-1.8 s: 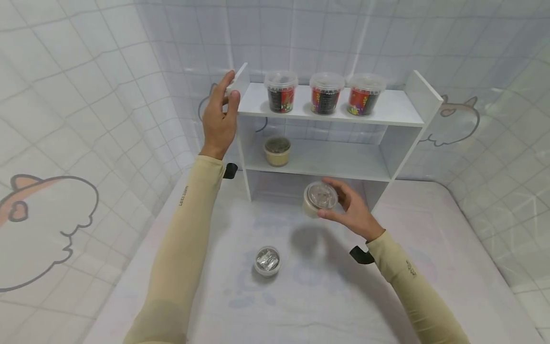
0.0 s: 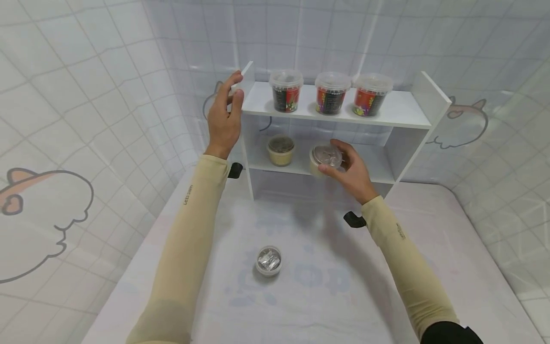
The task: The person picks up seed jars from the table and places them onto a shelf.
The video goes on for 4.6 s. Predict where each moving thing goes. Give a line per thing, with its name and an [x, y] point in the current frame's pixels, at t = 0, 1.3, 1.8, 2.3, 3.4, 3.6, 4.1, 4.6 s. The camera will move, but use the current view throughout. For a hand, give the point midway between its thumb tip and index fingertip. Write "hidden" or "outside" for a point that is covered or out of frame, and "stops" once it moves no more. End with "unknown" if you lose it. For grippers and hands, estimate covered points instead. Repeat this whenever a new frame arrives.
right hand: [319, 153] [313, 147] [313, 146] [318, 148] [327, 163] [326, 166] [321, 174] [307, 185]

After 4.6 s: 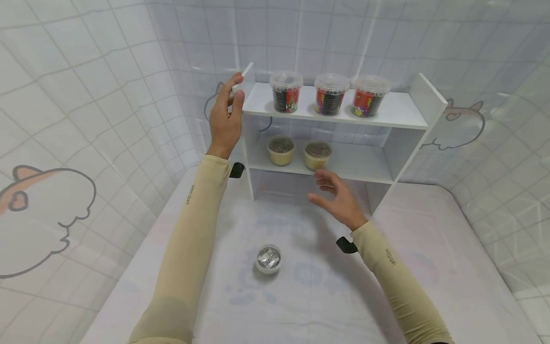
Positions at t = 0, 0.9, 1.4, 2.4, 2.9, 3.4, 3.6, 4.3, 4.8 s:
small seed jar with silver foil lid: [268, 259] [268, 259] [268, 259] [268, 259] [269, 258] [269, 259] [269, 258] [271, 254] [276, 244]
right hand: [306, 185] [285, 211] [273, 228] [257, 258] [257, 260] [258, 259] [258, 259] [260, 256] [265, 245]

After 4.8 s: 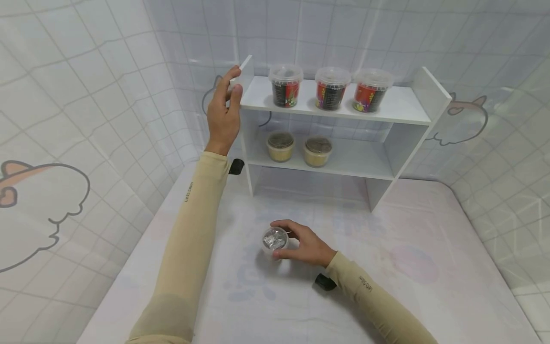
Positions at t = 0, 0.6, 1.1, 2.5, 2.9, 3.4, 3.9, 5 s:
small seed jar with silver foil lid: [275, 241] [284, 231] [291, 222] [328, 185] [339, 177] [346, 170] [353, 162] [352, 155]
right hand: [264, 242] [274, 232] [282, 220] [323, 182] [335, 172] [342, 164] [349, 156] [348, 146]

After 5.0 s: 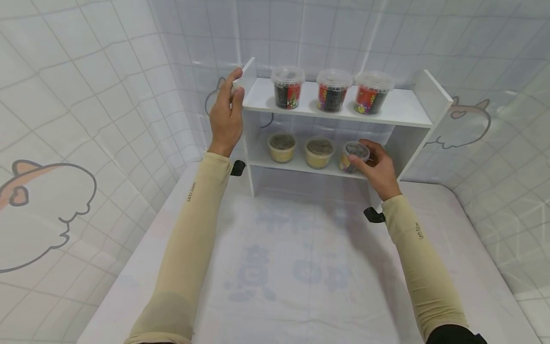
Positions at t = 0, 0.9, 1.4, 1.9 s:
right hand: [349, 148] [350, 146] [367, 150] [375, 181]

